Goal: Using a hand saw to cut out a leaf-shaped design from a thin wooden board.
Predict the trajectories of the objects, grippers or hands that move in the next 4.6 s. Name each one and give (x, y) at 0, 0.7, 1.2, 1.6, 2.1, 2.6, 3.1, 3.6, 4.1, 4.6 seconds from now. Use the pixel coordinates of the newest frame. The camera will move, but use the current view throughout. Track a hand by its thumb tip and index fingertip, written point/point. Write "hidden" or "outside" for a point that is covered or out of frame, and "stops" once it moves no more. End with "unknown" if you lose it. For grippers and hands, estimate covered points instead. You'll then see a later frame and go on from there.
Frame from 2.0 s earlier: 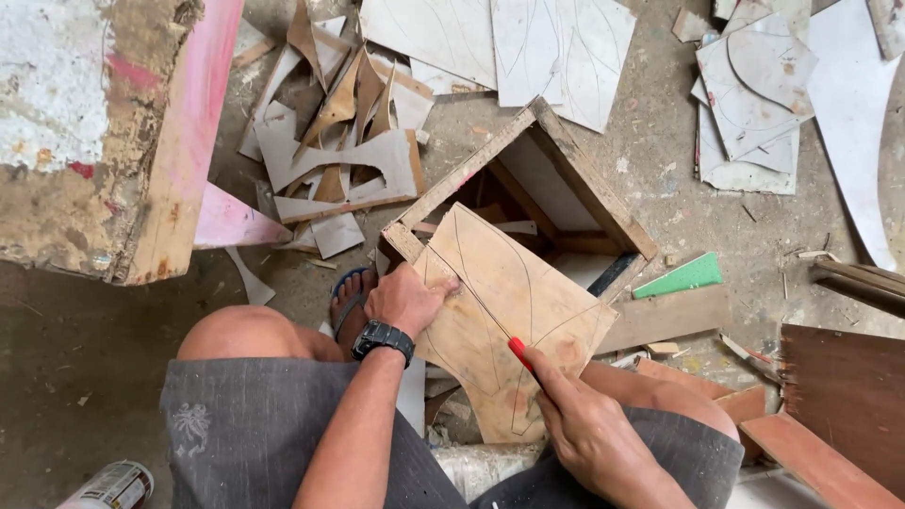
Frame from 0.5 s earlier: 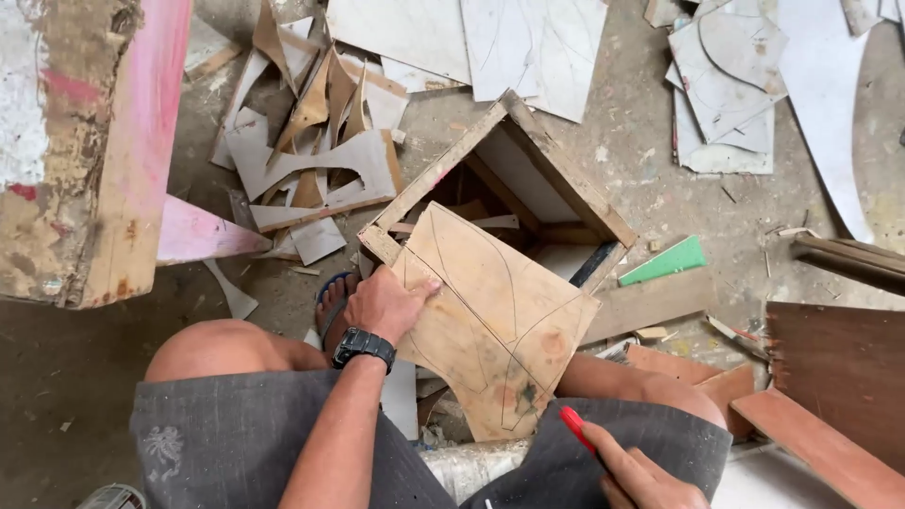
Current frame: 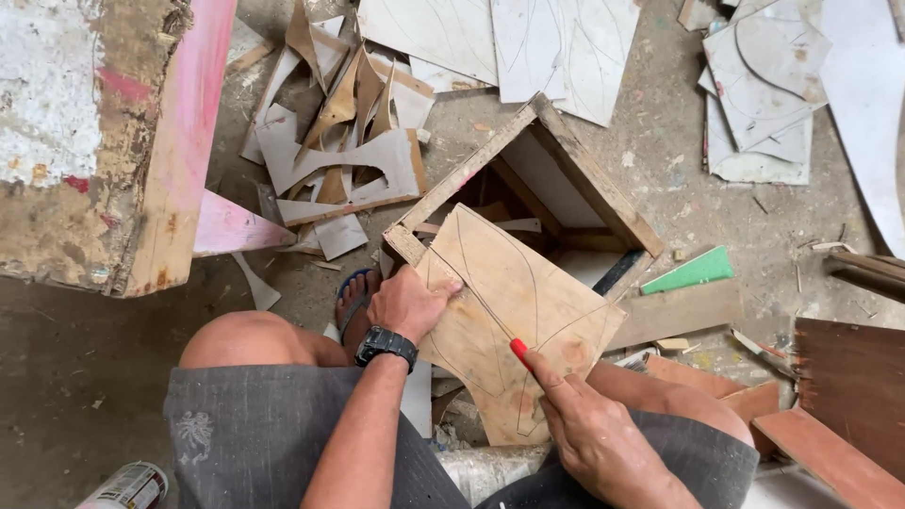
red-handled keyhole saw: (518, 346) (524, 345) (522, 339) (513, 340) (525, 346) (561, 391) (507, 329) (545, 364) (549, 373) (539, 370)
left hand: (460, 281)/(420, 286) (470, 297)/(415, 281) stops
right hand: (543, 404)/(522, 343) (553, 395)/(529, 342) (551, 393)/(529, 336) (541, 398)/(518, 334) (552, 399)/(532, 345) (595, 455)/(570, 386) (531, 377)/(511, 326) (576, 417)/(551, 358) (580, 425)/(549, 364) (571, 431)/(545, 362)

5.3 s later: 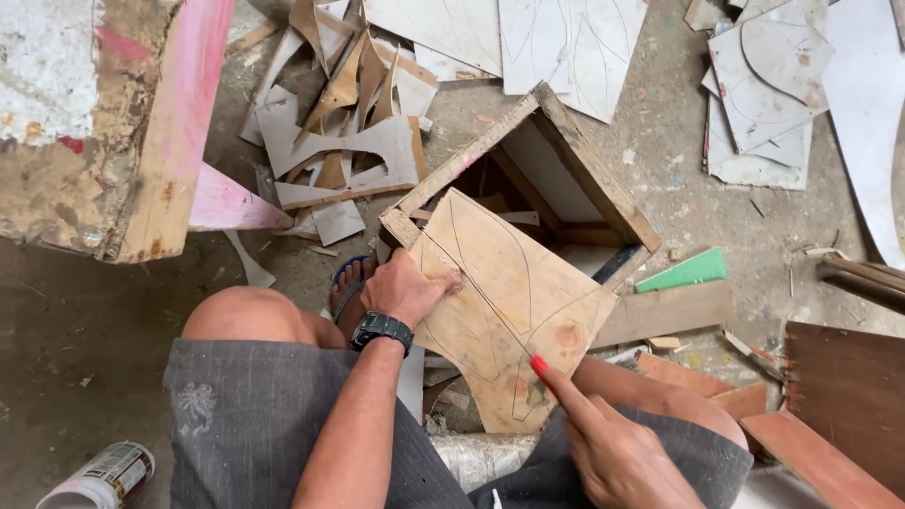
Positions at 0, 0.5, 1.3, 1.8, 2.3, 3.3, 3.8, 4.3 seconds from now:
red-handled keyhole saw: (537, 363) (514, 336) (514, 329) (507, 329) (564, 388) (535, 360) (496, 314) (535, 362)
right hand: (569, 426)/(544, 360) (538, 387)/(520, 331) (538, 375)/(518, 323) (531, 381)/(509, 324) (602, 452)/(576, 386) (568, 421)/(541, 356) (517, 365)/(497, 311) (563, 414)/(536, 356)

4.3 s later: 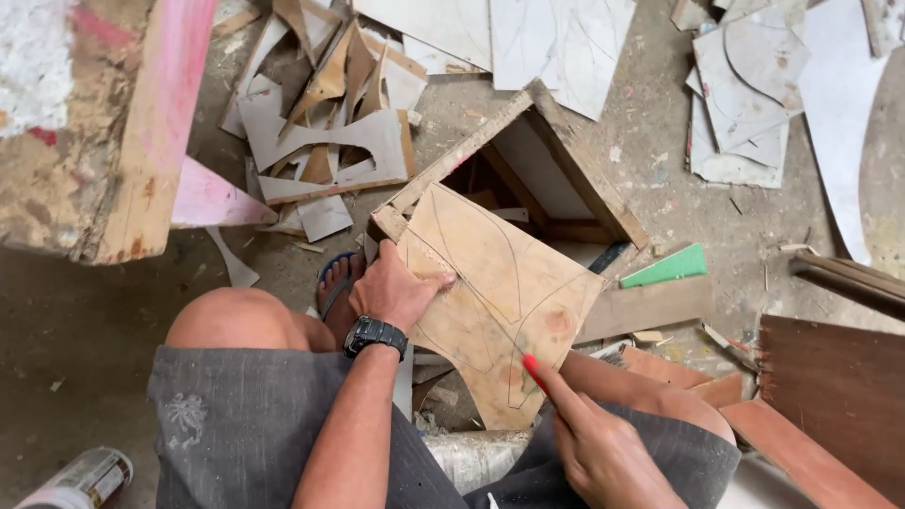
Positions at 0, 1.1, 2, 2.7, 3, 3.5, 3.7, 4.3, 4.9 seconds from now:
red-handled keyhole saw: (529, 362) (503, 337) (494, 322) (488, 309) (485, 308) (518, 357) (548, 388) (521, 356) (505, 334)
thin wooden board with leaf outlines: (491, 298) (491, 299) (496, 297) (483, 280) stops
left hand: (454, 276)/(397, 263) (454, 277)/(396, 263) (454, 275)/(395, 257) (446, 271)/(382, 252) stops
right hand: (556, 414)/(530, 356) (523, 389)/(504, 333) (513, 375)/(496, 318) (510, 358)/(491, 306) (507, 361)/(488, 305) (540, 407)/(520, 344) (582, 452)/(555, 384) (549, 418)/(522, 350) (527, 387)/(504, 330)

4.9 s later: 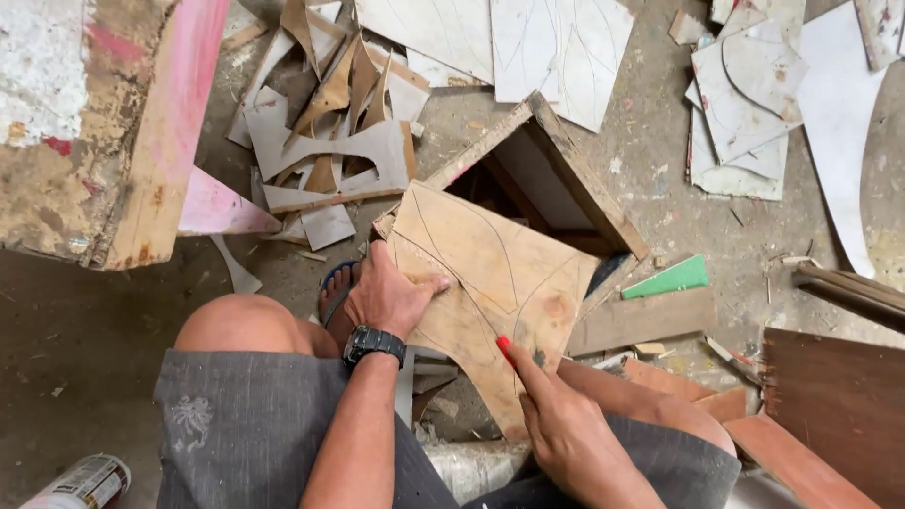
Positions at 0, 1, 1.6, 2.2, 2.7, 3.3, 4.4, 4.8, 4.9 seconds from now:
red-handled keyhole saw: (503, 342) (492, 333) (495, 338) (494, 328) (531, 386) (556, 416) (521, 372) (547, 423) (550, 428)
left hand: (450, 279)/(389, 258) (449, 282)/(390, 256) (451, 254)/(435, 229) (458, 241)/(476, 208) stops
right hand: (525, 396)/(502, 338) (511, 387)/(494, 330) (520, 388)/(499, 335) (514, 381)/(495, 325) (553, 441)/(535, 377) (594, 478)/(558, 419) (544, 425)/(522, 368) (571, 485)/(546, 418) (572, 484)/(546, 418)

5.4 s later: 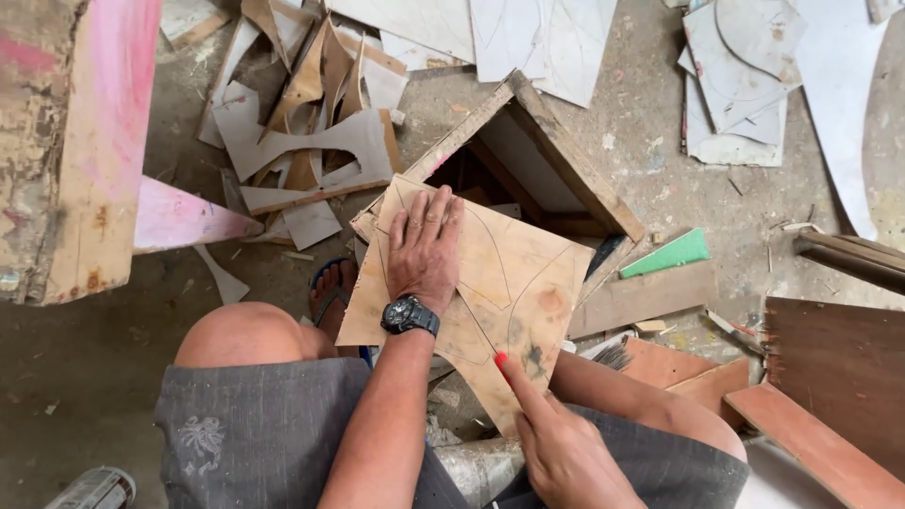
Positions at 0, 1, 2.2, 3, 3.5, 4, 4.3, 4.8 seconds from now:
red-handled keyhole saw: (501, 359) hidden (502, 357) (538, 419) (491, 352) (482, 335) (492, 347) (483, 335)

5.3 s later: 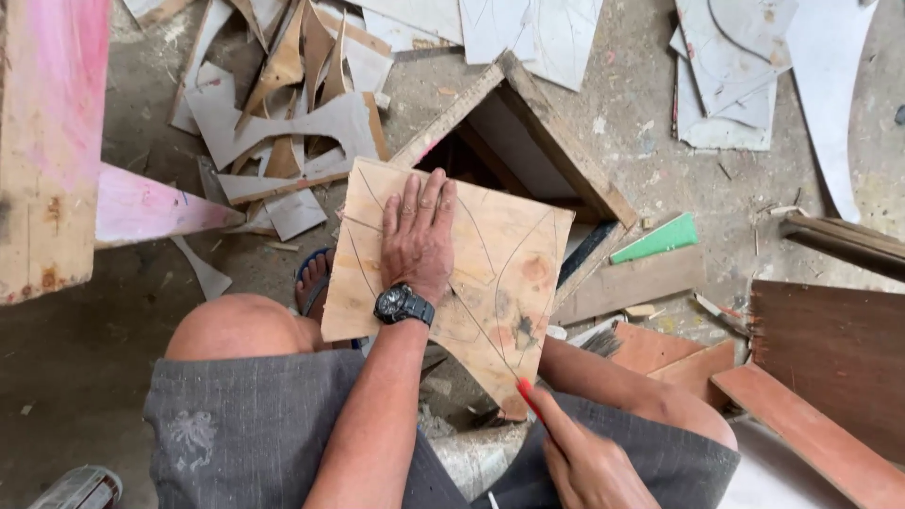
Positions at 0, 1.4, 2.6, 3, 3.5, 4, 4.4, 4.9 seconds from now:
red-handled keyhole saw: (523, 385) (477, 318) (531, 386) (478, 327) (482, 330) (478, 323) (521, 371) (544, 412)
left hand: (428, 221)/(449, 181) (452, 213)/(446, 174) (446, 206)/(448, 171) (449, 209)/(448, 172) (449, 214)/(444, 173) (431, 238)/(446, 193) stops
right hand: (547, 440)/(521, 379) (500, 369)/(478, 316) (557, 438)/(532, 374) (497, 377)/(481, 320) (500, 376)/(486, 325) (501, 376)/(478, 320) (553, 444)/(529, 375) (577, 476)/(561, 411)

